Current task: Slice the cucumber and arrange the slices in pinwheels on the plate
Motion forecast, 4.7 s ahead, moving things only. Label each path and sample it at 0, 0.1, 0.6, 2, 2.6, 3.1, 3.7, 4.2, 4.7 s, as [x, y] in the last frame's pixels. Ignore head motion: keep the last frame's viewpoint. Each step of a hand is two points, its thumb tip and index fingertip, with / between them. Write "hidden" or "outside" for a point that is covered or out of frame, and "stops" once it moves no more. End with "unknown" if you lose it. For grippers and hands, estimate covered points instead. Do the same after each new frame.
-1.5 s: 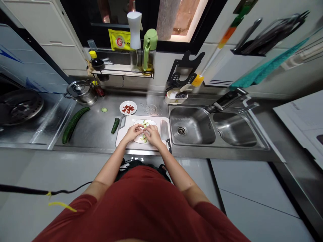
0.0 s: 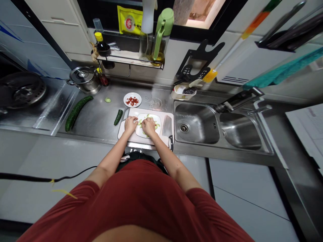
left hand: [137, 122]/[137, 120] [137, 121]/[138, 119] [138, 124]/[138, 120] [137, 121]/[137, 119] [140, 122]/[138, 119] [140, 122]/[138, 119] [134, 121]/[133, 118] [135, 128]/[134, 125] unknown
right hand: [143, 123]/[142, 124] [143, 123]/[142, 124] [142, 123]/[142, 124] [146, 122]/[145, 123] [143, 122]/[143, 123] [143, 122]/[143, 123] [158, 124]/[157, 124] [158, 134]/[161, 131] [157, 135]/[160, 132]

